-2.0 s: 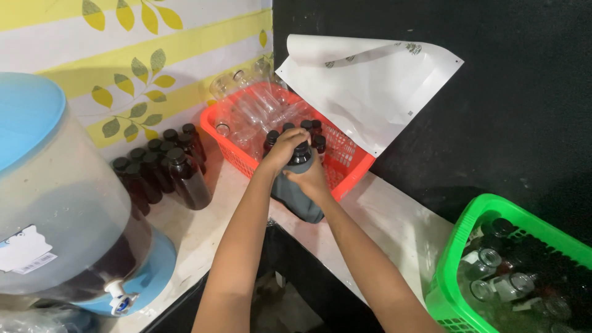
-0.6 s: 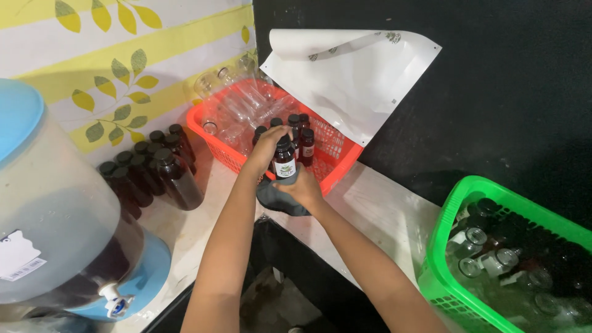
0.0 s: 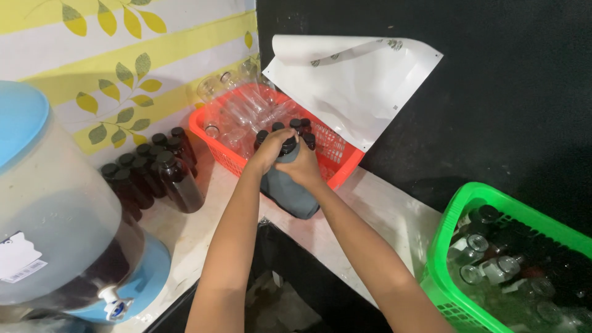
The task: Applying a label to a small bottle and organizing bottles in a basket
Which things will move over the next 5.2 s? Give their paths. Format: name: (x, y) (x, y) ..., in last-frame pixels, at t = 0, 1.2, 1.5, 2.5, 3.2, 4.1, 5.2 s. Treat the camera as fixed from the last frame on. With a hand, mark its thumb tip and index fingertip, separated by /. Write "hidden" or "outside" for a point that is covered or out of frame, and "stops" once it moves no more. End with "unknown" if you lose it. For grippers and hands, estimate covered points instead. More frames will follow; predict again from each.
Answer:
dark gray cloth: (289, 191) (278, 199) (292, 204) (288, 195) (290, 198) (287, 196) (291, 190)
right hand: (272, 162)/(289, 143) (279, 196)/(296, 178) (274, 184)/(292, 161) (275, 177)/(294, 160) (275, 177)/(294, 158) (274, 181)/(299, 161) (274, 162)/(276, 145)

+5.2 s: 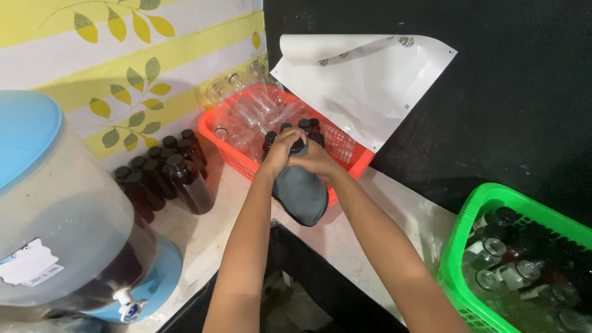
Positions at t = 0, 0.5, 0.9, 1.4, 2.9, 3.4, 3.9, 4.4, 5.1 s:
small dark bottle with black cap and white label: (297, 157) (298, 157) (297, 161) (297, 168) (343, 184) (355, 180) (344, 158) (309, 168) (309, 164)
dark gray cloth: (300, 192) (300, 188) (293, 193) (301, 195) (320, 192) (335, 201) (332, 192) (305, 199) (308, 197)
left hand: (300, 134)/(307, 139) (300, 133)/(305, 138) (296, 131)/(305, 140) (296, 131)/(306, 138) (310, 142)/(321, 133) (329, 202)/(327, 193) (311, 174)/(318, 175) (320, 138)/(320, 147) (323, 137)/(321, 147)
right hand: (282, 164)/(284, 147) (292, 166)/(294, 144) (276, 174)/(298, 148) (284, 181)/(308, 160) (326, 192)/(349, 170) (334, 187)/(355, 169) (324, 172)/(344, 148) (288, 179)/(310, 146) (289, 174)/(309, 147)

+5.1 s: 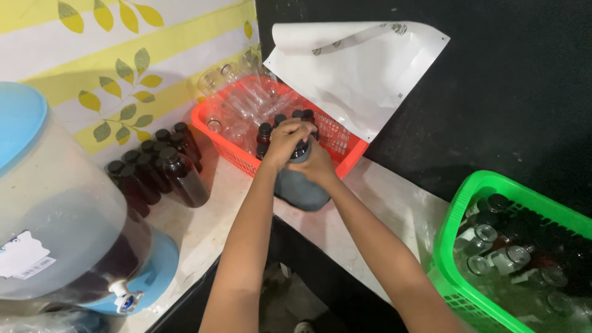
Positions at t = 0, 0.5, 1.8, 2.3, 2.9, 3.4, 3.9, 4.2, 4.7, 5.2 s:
dark gray cloth: (300, 188) (297, 185) (289, 182) (291, 185) (291, 181) (291, 182) stops
right hand: (280, 165)/(300, 137) (287, 175)/(294, 150) (273, 162)/(301, 137) (279, 168)/(305, 150) (277, 148)/(298, 125) (277, 165)/(304, 142) (274, 165)/(301, 137) (277, 155)/(296, 130) (275, 159)/(299, 137) (275, 164)/(299, 141)

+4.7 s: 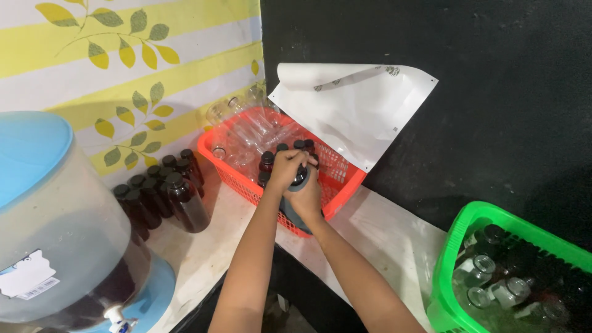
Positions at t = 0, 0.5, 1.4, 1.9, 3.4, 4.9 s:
right hand: (280, 186)/(303, 166) (279, 191)/(303, 170) (282, 199)/(305, 182) (279, 193)/(303, 175) (281, 186)/(301, 164) (271, 185)/(294, 163)

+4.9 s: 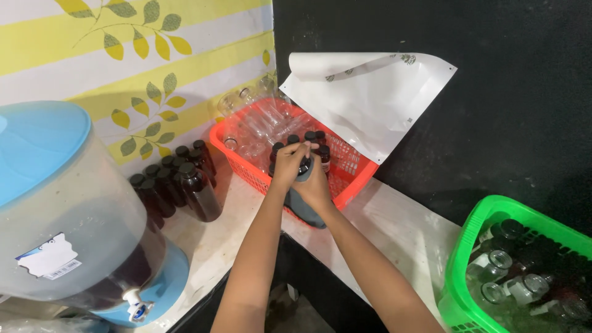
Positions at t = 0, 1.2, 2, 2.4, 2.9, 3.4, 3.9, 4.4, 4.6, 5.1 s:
dark gray cloth: (300, 203) (307, 209) (306, 210) (309, 210) (305, 208) (309, 207) (304, 208) (304, 212) (304, 209) (306, 207)
right hand: (281, 176)/(304, 155) (291, 179)/(312, 153) (290, 194)/(310, 168) (287, 179)/(307, 157) (286, 190)/(306, 165) (290, 190)/(307, 163) (289, 190)/(311, 167) (291, 198)/(311, 180) (286, 187)/(311, 163) (289, 185)/(313, 163)

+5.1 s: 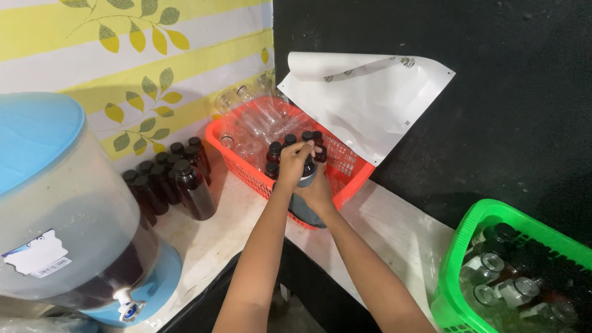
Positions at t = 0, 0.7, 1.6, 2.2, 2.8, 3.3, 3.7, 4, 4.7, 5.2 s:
right hand: (286, 185)/(310, 162) (287, 187)/(308, 163) (290, 195)/(311, 170) (287, 178)/(309, 151) (288, 190)/(309, 169) (289, 188)/(308, 167) (292, 178)/(307, 151) (287, 187)/(308, 162) (294, 191)/(302, 165) (287, 178)/(302, 153)

